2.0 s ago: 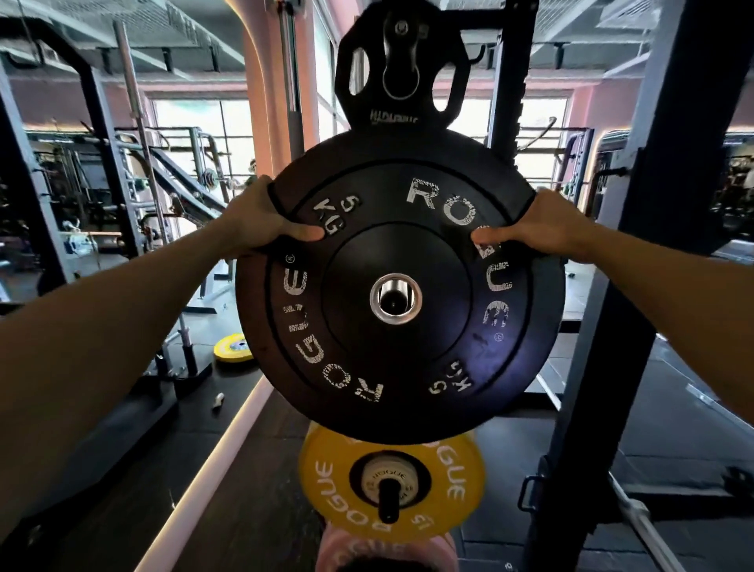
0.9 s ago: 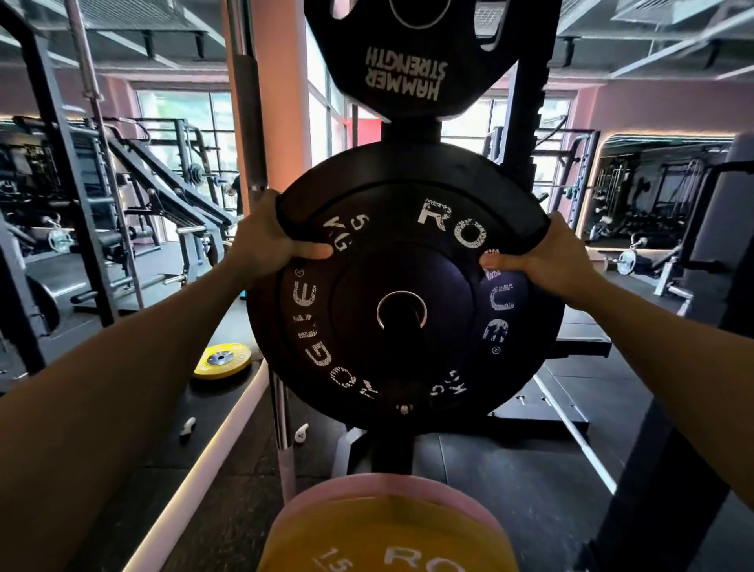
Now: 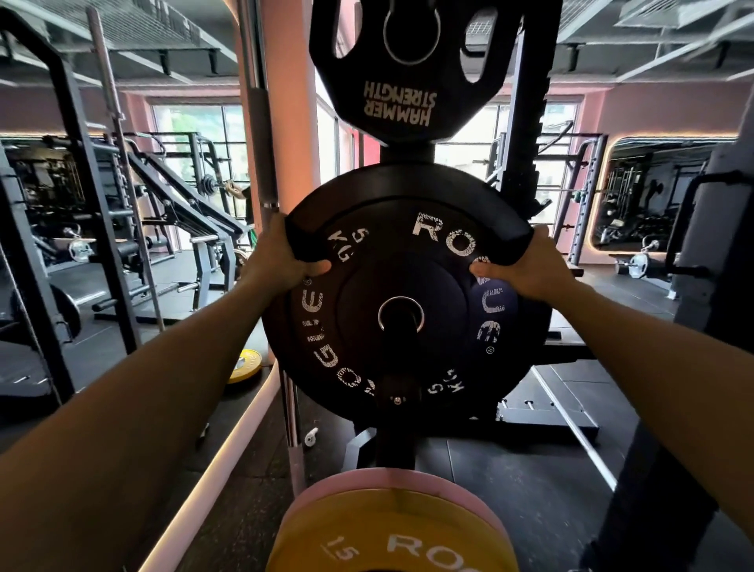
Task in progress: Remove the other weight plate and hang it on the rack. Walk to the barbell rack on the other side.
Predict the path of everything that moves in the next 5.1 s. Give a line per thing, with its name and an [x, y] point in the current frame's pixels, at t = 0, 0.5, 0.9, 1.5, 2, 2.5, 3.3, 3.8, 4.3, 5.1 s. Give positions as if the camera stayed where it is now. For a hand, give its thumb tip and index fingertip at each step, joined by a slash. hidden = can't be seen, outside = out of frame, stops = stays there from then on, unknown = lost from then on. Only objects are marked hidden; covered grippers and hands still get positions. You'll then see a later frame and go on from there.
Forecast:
black Rogue 5 kg bumper plate: [404, 301] [390, 320] [390, 320] hidden hidden hidden hidden hidden hidden hidden
left hand: [328, 268]/[288, 221] [363, 531]/[339, 467] outside unknown
right hand: [469, 263]/[513, 237] [514, 531]/[544, 503] outside unknown

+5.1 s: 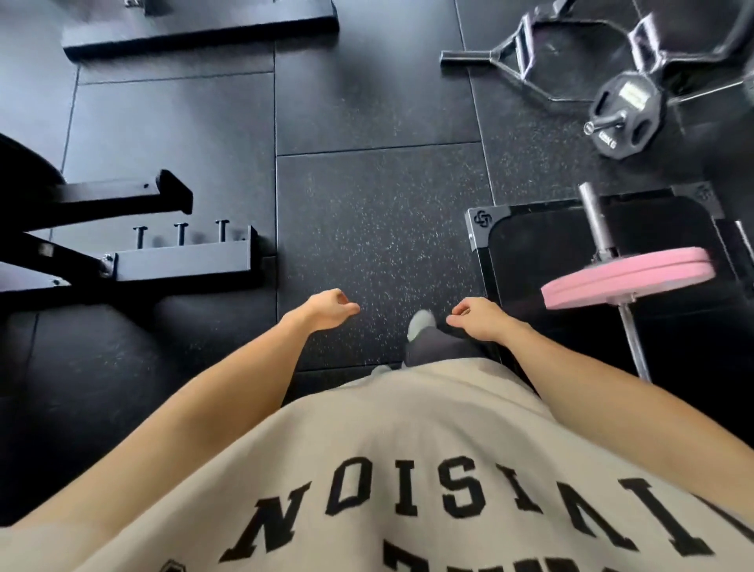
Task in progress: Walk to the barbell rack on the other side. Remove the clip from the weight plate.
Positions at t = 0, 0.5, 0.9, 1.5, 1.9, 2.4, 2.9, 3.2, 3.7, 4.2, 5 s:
left hand: [358, 303]/[345, 303] [333, 134]/[323, 144] [300, 74]/[292, 87] outside outside outside outside outside outside outside outside
right hand: [445, 315]/[450, 313] [421, 131]/[427, 137] [375, 46]/[382, 56] outside outside outside outside outside outside outside outside

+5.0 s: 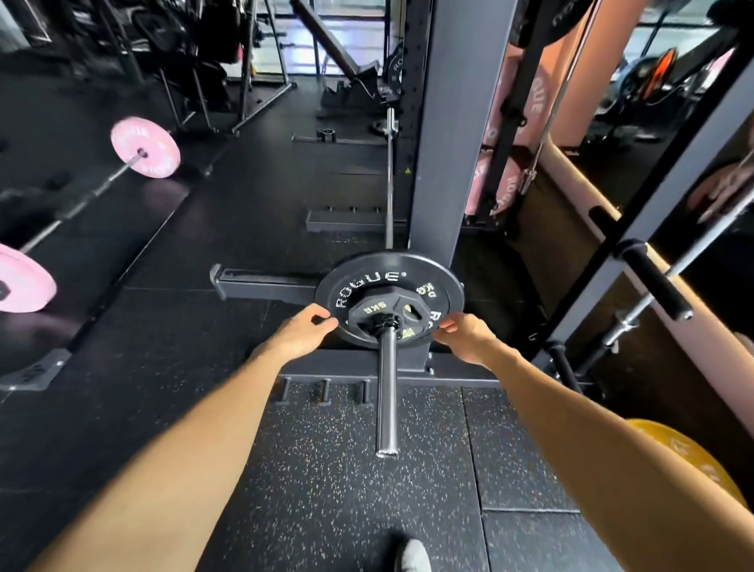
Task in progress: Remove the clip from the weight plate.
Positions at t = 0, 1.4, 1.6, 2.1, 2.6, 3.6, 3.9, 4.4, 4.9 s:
black barbell collar clip: [385, 323] [386, 327] [386, 327] [390, 321] [390, 326] [390, 328] [390, 330] [392, 331] [391, 385]
left hand: [338, 314]/[332, 315] [356, 322]/[359, 328] [360, 320]/[364, 325] [365, 319]/[367, 322] [380, 316]/[369, 317] [388, 317]/[379, 321] [386, 317]/[381, 324] [385, 324]/[374, 318] [386, 375]/[377, 378]
right hand: [434, 330]/[438, 326] [406, 339]/[403, 342] [406, 341]/[400, 342] [408, 345]/[402, 336] [408, 328]/[403, 329] [396, 313]/[401, 328] [397, 316]/[401, 332] [410, 326]/[409, 344] [413, 373]/[410, 395]

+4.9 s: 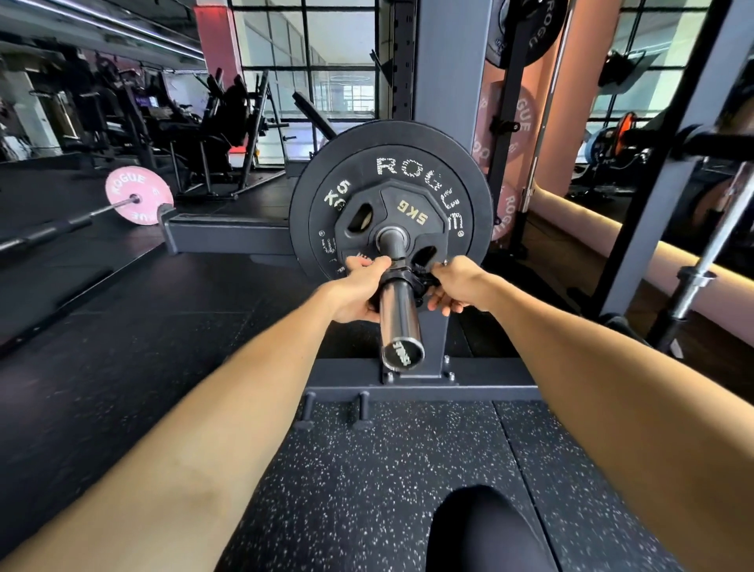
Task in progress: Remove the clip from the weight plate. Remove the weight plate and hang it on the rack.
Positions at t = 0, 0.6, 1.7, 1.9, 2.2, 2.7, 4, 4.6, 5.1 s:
black barbell collar clip: [401, 283] [407, 352] [230, 248] [203, 219] [188, 195] [218, 204] [224, 208] stops
left hand: [392, 262]/[378, 274] [405, 317]/[381, 310] [207, 253]/[191, 211] [187, 229]/[170, 192] [181, 206]/[168, 178] [214, 210]/[203, 191] [174, 224]/[160, 203] [320, 223]/[306, 203] [350, 221]/[342, 197]
right hand: [434, 264]/[434, 297] [450, 322]/[448, 363] [268, 216]/[275, 227] [239, 191]/[248, 195] [218, 179]/[231, 181] [242, 193]/[247, 195] [222, 215]/[239, 202] [403, 221]/[422, 205] [428, 241]/[449, 226]

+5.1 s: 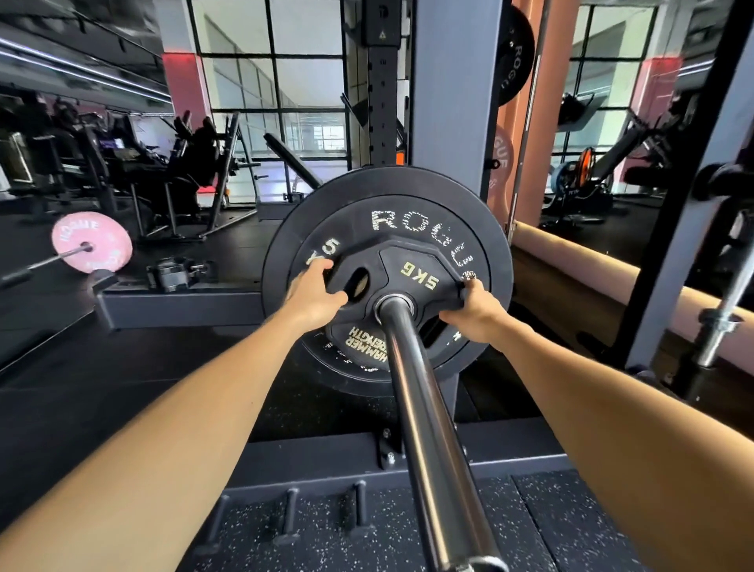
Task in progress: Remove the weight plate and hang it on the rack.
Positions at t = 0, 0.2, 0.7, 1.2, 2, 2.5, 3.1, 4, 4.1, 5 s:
gray Hammer Strength 5 kg plate: [395, 307] [394, 306] [393, 305] [401, 330] [449, 509] [458, 566] [406, 208] outside outside outside
left hand: [342, 292]/[330, 260] [348, 286]/[332, 261] [347, 297]/[336, 290] [339, 333]/[328, 314] [320, 532]/[319, 501] [287, 560]/[258, 550] [283, 197]/[251, 192] unknown
right hand: [442, 312]/[464, 290] [448, 308]/[463, 290] [443, 296]/[445, 284] [468, 313]/[462, 303] [590, 484]/[563, 437] [647, 539]/[637, 512] [538, 159]/[545, 167] outside outside outside

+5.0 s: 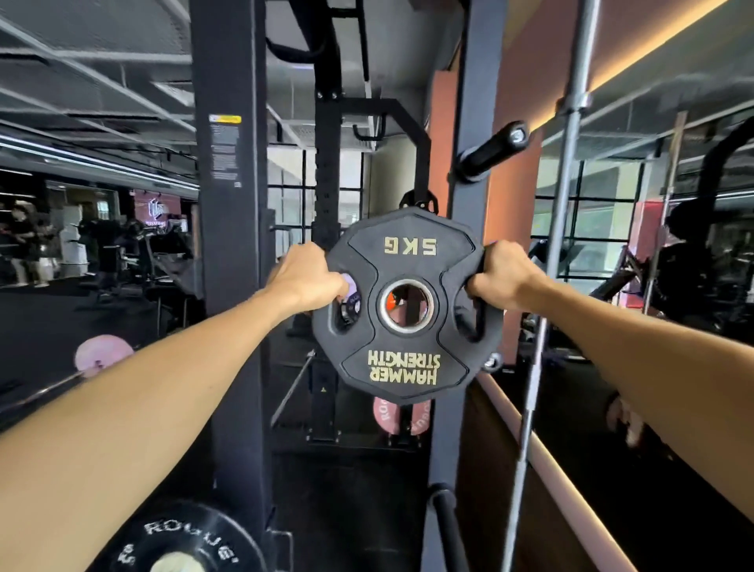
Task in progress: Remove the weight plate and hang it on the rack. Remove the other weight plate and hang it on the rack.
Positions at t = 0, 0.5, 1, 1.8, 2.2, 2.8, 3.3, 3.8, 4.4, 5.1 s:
gray Hammer Strength 5 kg plate: [406, 305] [503, 240] [519, 140] [476, 163] [472, 167] [474, 163] [474, 163] [474, 163] [474, 163] hidden
left hand: [349, 295]/[326, 288] [451, 227]/[436, 220] [466, 129]/[458, 118] [441, 154]/[433, 150] [439, 156]/[430, 153] [431, 235]/[417, 238] [358, 275]/[345, 261] [150, 297]/[148, 278] [55, 320]/[66, 300] [78, 441]/[89, 418]
right hand: [482, 280]/[489, 285] [588, 216]/[586, 222] [598, 114]/[590, 127] [525, 147]/[524, 153] [518, 153]/[517, 160] [509, 230]/[519, 234] [437, 272]/[441, 260] [282, 300]/[299, 288] [184, 327]/[206, 314] [178, 445]/[201, 425]

